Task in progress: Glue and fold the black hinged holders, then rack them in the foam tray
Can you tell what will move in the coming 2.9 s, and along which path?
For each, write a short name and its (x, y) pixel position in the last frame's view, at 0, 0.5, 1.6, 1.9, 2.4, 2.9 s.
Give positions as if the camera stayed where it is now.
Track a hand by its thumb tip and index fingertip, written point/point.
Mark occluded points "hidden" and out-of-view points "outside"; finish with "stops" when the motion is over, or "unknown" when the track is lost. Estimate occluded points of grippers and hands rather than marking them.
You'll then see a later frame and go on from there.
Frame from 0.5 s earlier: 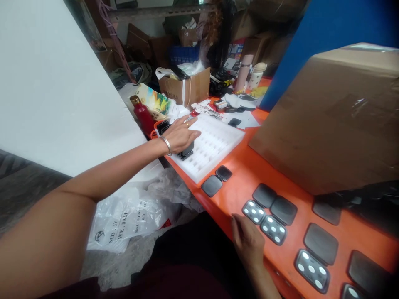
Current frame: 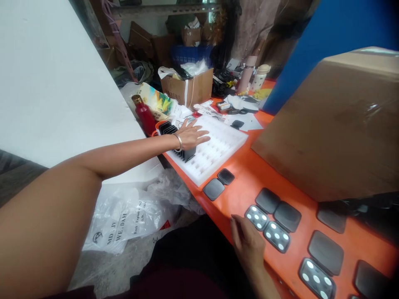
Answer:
black hinged holder: (219, 184) (219, 184) (212, 193) (187, 159) (191, 143) (192, 154)
left hand: (208, 137)/(208, 132) (191, 146)/(197, 138) (213, 196)/(209, 196) (184, 160)/(184, 155) (190, 145)/(191, 141) (199, 142)/(198, 135)
right hand: (233, 220)/(231, 215) (210, 172)/(209, 161) (220, 189)/(224, 174) (217, 176)/(222, 166) (217, 183)/(217, 179) (216, 181)/(215, 174)

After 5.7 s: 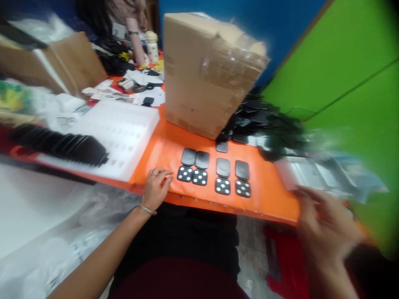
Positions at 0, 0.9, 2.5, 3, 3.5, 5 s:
black hinged holder: (186, 164) (186, 164) (173, 166) (169, 165) (162, 170) (178, 199)
left hand: (170, 177)/(172, 173) (185, 161)/(185, 160) (172, 162)/(180, 155) (165, 162)/(172, 157) (173, 171)/(172, 167) (185, 196)/(185, 194)
right hand: (294, 191)/(291, 188) (271, 153)/(268, 154) (262, 159)/(253, 158) unknown

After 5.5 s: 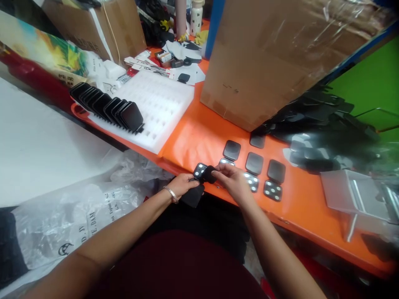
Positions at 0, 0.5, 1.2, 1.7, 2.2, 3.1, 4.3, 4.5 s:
black hinged holder: (196, 186) (192, 186) (193, 184) (194, 184) (194, 181) (209, 182) (216, 193) (207, 202)
black square insert: (209, 174) (201, 171) (201, 172) (201, 172) (201, 172) (207, 173) (213, 183) (208, 192)
left hand: (204, 183)/(203, 183) (203, 183)/(202, 182) (203, 183)/(202, 182) (203, 183)/(202, 182) (203, 182)/(202, 182) (212, 191)/(209, 179) (214, 202)/(212, 190) (210, 208)/(211, 198)
right hand: (212, 171)/(215, 172) (203, 167)/(207, 169) (203, 168)/(205, 170) (204, 170)/(203, 166) (207, 185)/(199, 174) (206, 178)/(207, 173) (208, 180)/(216, 184) (213, 186)/(213, 194)

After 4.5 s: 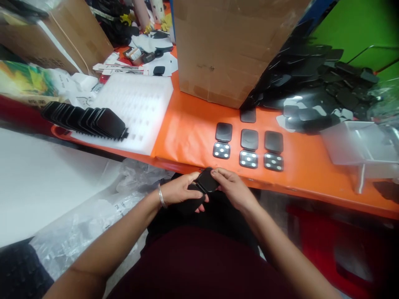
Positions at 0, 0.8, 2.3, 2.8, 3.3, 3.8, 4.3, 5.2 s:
black hinged holder: (199, 189) (190, 174) (182, 144) stops
black hinged holder: (223, 140) (223, 140) (223, 140) (223, 140) (218, 141) (215, 144) (214, 184) (218, 195)
black square insert: (208, 179) (193, 188) (185, 155) stops
black square insert: hidden hidden hidden hidden (311, 123) (307, 160) (307, 161) (228, 181)
left hand: (209, 195)/(210, 185) (187, 146)/(204, 153) (176, 125)/(174, 120) (215, 141)/(221, 140) (221, 136)/(223, 140) (221, 142)/(222, 140) (218, 180)/(220, 176) (229, 192)/(229, 184)
right hand: (208, 172)/(212, 180) (199, 179)/(194, 187) (255, 141)/(252, 145) unknown

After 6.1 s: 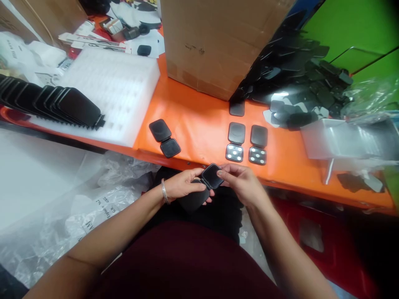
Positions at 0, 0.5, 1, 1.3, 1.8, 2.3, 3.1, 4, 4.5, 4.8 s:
black hinged holder: (165, 139) (165, 139) (165, 139) (165, 139) (165, 139) (165, 139) (165, 139) (167, 138) (170, 135) (175, 127)
black hinged holder: (203, 189) (204, 186) (205, 185) (206, 181) (207, 182) (202, 182) (160, 143) (175, 112) stops
black square insert: (170, 148) (170, 148) (170, 148) (170, 148) (170, 148) (170, 148) (170, 148) (170, 148) (176, 140) (181, 131)
black square insert: (213, 175) (212, 176) (211, 172) (211, 169) (212, 169) (209, 167) (158, 127) (185, 114) stops
left hand: (211, 187)/(215, 177) (211, 175)/(210, 178) (215, 188)/(214, 171) (217, 185)/(212, 170) (218, 184)/(212, 171) (217, 181)/(213, 169) (167, 136)/(157, 125) (162, 133)/(173, 129) (167, 140)/(168, 127) (172, 134)/(170, 122)
right hand: (217, 171)/(222, 177) (216, 173)/(223, 176) (204, 172)/(211, 172) (203, 168)/(213, 168) (204, 165)/(215, 168) (214, 163)/(215, 169) (207, 162)/(205, 165) (208, 174)/(206, 180) (210, 176)/(208, 182) (213, 177)/(210, 182)

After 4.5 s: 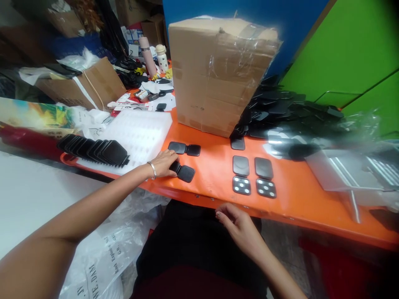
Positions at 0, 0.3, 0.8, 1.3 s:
black hinged holder: (180, 170) (185, 163) (178, 166) (60, 145)
black square insert: (186, 174) (190, 165) (187, 165) (100, 146)
left hand: (177, 173)/(178, 162) (182, 168)/(180, 157) (175, 167)/(179, 163) (93, 141)/(96, 133)
right hand: (218, 210)/(217, 217) (221, 211)/(219, 216) (204, 186)/(203, 183) (198, 180)/(198, 179)

